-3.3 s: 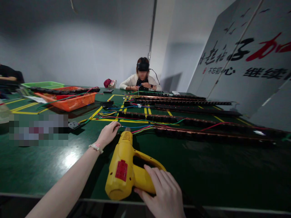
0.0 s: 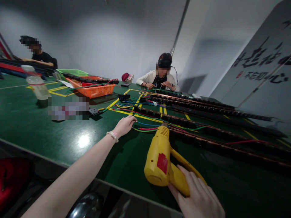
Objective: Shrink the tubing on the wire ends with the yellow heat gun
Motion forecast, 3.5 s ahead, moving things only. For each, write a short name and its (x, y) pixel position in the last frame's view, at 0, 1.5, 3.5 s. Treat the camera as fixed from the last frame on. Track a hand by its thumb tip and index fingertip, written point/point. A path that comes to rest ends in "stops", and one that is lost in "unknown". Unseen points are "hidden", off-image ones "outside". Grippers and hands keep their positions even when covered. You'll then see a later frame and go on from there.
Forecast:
yellow heat gun: (165, 162) (136, 158) (162, 165)
long black and copper strip with colored wires: (223, 150) (225, 148) (217, 139)
left hand: (134, 121)/(137, 122) (134, 122)/(137, 123) (145, 123)/(144, 124)
right hand: (171, 180)/(180, 167) (143, 173)/(153, 160) (223, 150)/(239, 146)

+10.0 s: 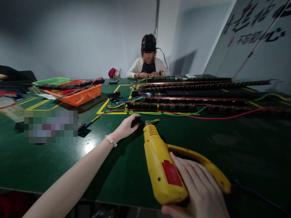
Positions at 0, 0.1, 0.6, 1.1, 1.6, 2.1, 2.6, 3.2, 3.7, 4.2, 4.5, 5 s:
yellow heat gun: (170, 168) (171, 168) (185, 169) (191, 168) (173, 164) (154, 169) (156, 173) (193, 174) (183, 173) (157, 173) (158, 173) (180, 173)
right hand: (164, 209)/(172, 157) (174, 212)/(176, 159) (212, 186)/(211, 164) (214, 188)/(219, 171) (192, 191)/(203, 173) (174, 191)/(183, 173) (178, 191)/(185, 170) (228, 189)/(221, 172) (215, 187)/(211, 175) (187, 188)/(185, 171) (188, 190)/(187, 172) (212, 185)/(208, 171)

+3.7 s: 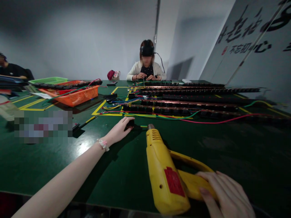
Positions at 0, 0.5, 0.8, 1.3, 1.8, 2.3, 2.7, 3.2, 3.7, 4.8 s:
yellow heat gun: (172, 174) (146, 174) (147, 174) (170, 175) (187, 174) (173, 172) (150, 175) (152, 177) (183, 177) (156, 172)
left hand: (131, 127)/(136, 119) (130, 128)/(136, 119) (130, 128)/(136, 119) (131, 128)/(135, 118) (132, 129)/(131, 118) (132, 129)/(132, 123) (130, 129)/(133, 123) (129, 129)/(135, 121) (132, 129)/(134, 122) (132, 129)/(137, 119)
right hand: (201, 188)/(198, 176) (173, 189)/(173, 173) (175, 191)/(175, 173) (198, 186)/(196, 173) (222, 186)/(213, 176) (189, 180)/(188, 172) (166, 179)/(164, 173) (172, 177)/(167, 175) (203, 176)/(196, 172) (174, 179)/(175, 173)

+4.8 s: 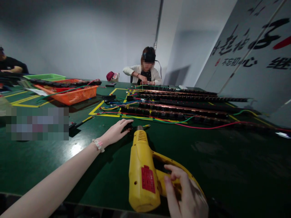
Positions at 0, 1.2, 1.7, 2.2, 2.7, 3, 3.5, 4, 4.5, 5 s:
yellow heat gun: (150, 172) (171, 175) (143, 180) (153, 180) (180, 176) (176, 176) (153, 175) (143, 177) (167, 175) (173, 173)
right hand: (167, 179)/(168, 173) (194, 178)/(194, 179) (163, 179)/(163, 177) (177, 176)/(169, 174) (204, 178)/(195, 173) (202, 181)/(195, 175) (172, 184)/(171, 178) (160, 187)/(160, 174) (186, 182)/(185, 174) (191, 183)/(192, 178)

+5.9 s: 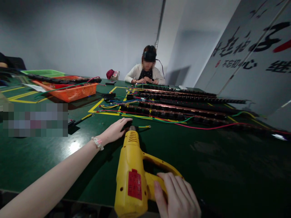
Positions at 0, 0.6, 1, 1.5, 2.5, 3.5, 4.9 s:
yellow heat gun: (137, 176) (153, 176) (172, 171) (167, 169) (135, 178) (174, 169) (138, 179)
right hand: (158, 182)/(158, 178) (173, 180)/(172, 176) (192, 179)/(190, 174) (185, 184)/(186, 178) (147, 206)/(155, 171) (190, 186)/(192, 170) (155, 197)/(159, 174)

